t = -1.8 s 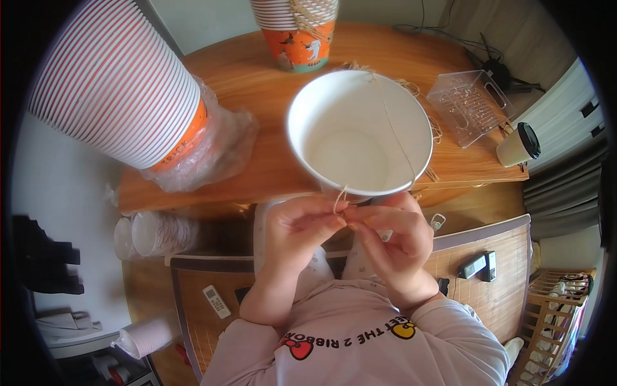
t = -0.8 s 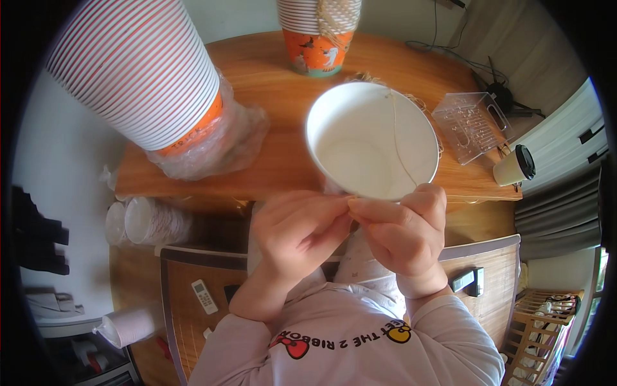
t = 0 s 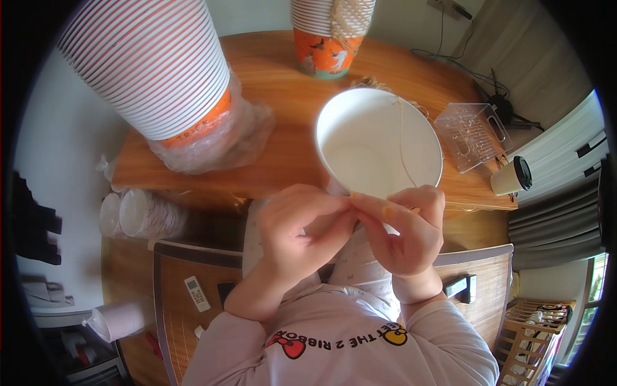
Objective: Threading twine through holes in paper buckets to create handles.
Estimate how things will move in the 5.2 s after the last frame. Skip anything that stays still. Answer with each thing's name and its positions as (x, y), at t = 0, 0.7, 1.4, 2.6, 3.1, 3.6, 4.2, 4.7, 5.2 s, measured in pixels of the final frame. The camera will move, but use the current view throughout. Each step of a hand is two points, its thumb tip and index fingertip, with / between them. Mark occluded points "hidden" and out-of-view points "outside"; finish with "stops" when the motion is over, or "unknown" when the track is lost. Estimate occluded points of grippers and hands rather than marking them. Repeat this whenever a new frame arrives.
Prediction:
length of tan twine: (404, 163) (403, 166) (408, 167) (413, 172) (414, 175) (416, 176) (417, 173) stops
left hand: (346, 212)/(345, 203) (344, 215)/(347, 203) (345, 216)/(348, 206) (341, 214)/(342, 205) (342, 221)/(343, 210) (346, 219)/(350, 209) (354, 222)/(355, 214) (348, 214)/(355, 208) (352, 211)/(357, 203)
right hand: (355, 215)/(376, 205) (356, 217)/(382, 221) (360, 214)/(395, 229) (359, 222)/(372, 229) (361, 219)/(372, 217) (364, 221)/(378, 216) (365, 225)/(409, 227) (368, 220)/(409, 227) (367, 221)/(401, 219)

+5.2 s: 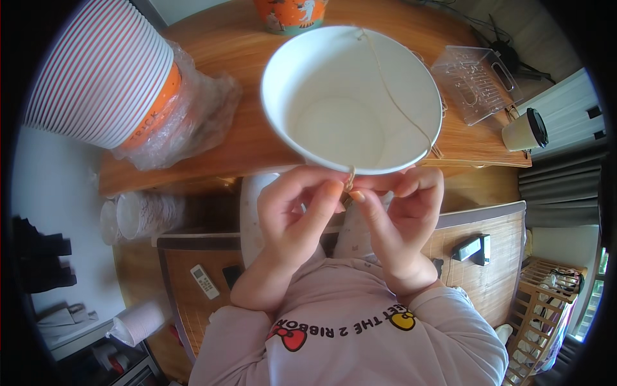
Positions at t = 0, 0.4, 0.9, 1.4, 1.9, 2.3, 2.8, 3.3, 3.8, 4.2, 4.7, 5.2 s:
orange paper bucket with white inside: (351, 101) (349, 98) (351, 99) (358, 99) (356, 96) (353, 97) (366, 175) (329, 47) hidden hidden hidden hidden
length of tan twine: (417, 127) (420, 122) (423, 121) (423, 132) (414, 143) (403, 156) (434, 92) (322, 186) hidden hidden outside outside
left hand: (335, 186)/(341, 175) (343, 182)/(344, 175) (346, 180)/(348, 177) (345, 192)/(347, 188) (348, 177)/(354, 169) (337, 168)/(299, 118) (302, 259)/(309, 250) (251, 150)/(261, 134) unknown
right hand: (356, 195)/(399, 191) (356, 190)/(394, 188) (356, 199)/(396, 197) (352, 208)/(393, 202) (353, 216)/(385, 228) (376, 219)/(395, 206) (455, 114)/(408, 94) (397, 111)/(396, 116) (353, 123)/(357, 129) (349, 126)/(354, 130) stops

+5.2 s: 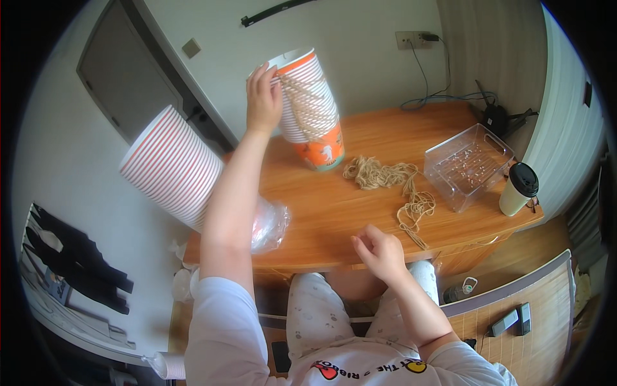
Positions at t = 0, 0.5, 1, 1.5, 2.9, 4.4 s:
orange paper bucket with white inside: hidden hidden hidden hidden (152, 133) (333, 212)
left hand: (277, 84)/(273, 68) (280, 86)/(276, 73) (256, 65)/(248, 60) (278, 63)/(257, 55) (139, 154)/(144, 159) (272, 216)/(280, 213)

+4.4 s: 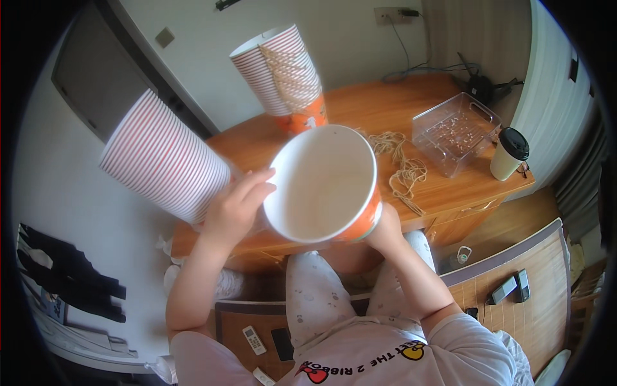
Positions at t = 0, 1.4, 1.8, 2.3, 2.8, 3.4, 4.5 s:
length of tan twine: hidden (411, 186) (415, 190) (431, 205) (438, 222) (386, 229) hidden
left hand: (260, 193)/(268, 188) (280, 236)/(284, 233) (407, 205)/(407, 181) (407, 185)/(406, 178) (409, 183)/(407, 168) (356, 290)/(357, 277) (352, 268)/(363, 278)
right hand: (351, 217)/(357, 208) (423, 189)/(422, 182) (419, 185)/(418, 180) (475, 204)/(474, 200) (552, 257)/(552, 250) (357, 298)/(352, 286) (358, 276)/(357, 266)

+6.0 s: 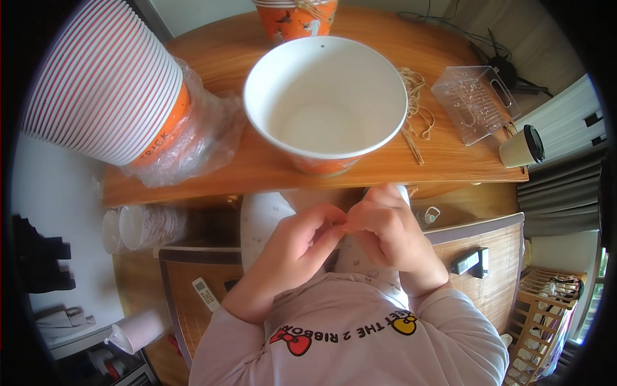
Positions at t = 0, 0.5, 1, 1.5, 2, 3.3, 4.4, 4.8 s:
length of tan twine: hidden (328, 188) (332, 167) (333, 158) hidden (329, 174) (348, 208) (333, 188)
left hand: (342, 229)/(342, 227) (322, 199)/(318, 209) (329, 174)/(323, 186) (333, 168)/(332, 171) (315, 164)/(316, 161) (314, 185)/(333, 181) (334, 202)/(336, 189) (335, 208)/(336, 192)
right hand: (347, 225)/(350, 218) (366, 228)/(371, 189) (366, 221)/(379, 192) (359, 178)/(345, 143) (340, 166)/(322, 135) (344, 237)/(335, 234) (338, 237)/(334, 232) (323, 236)/(323, 228)

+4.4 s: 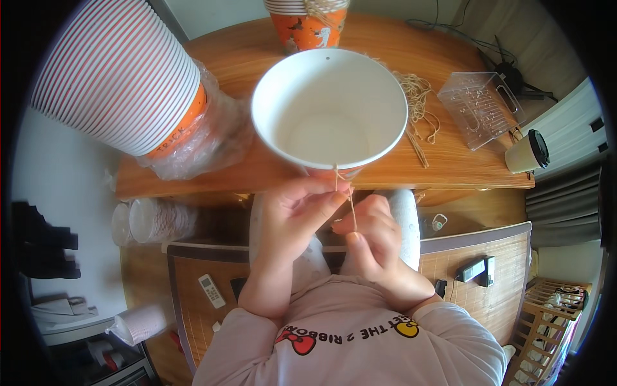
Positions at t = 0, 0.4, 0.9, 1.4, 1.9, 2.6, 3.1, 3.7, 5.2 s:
length of tan twine: (352, 205) (338, 186) (337, 187) (336, 199) (331, 184) (337, 184) (335, 192) (333, 189) (346, 178)
left hand: (339, 199)/(340, 187) (339, 204)/(341, 189) (334, 205)/(338, 189) (333, 208)/(337, 194) (321, 200)/(315, 188) (331, 198)/(324, 189) (328, 202)/(324, 195) (325, 201)/(320, 188) (331, 199)/(326, 190)
right hand: (342, 233)/(337, 228) (327, 232)/(328, 224) (341, 210)/(364, 216) (344, 212)/(367, 213) (336, 199)/(346, 197) (350, 193)/(358, 187) (338, 195)/(363, 186) (341, 192)/(381, 192) (349, 193)/(375, 195)

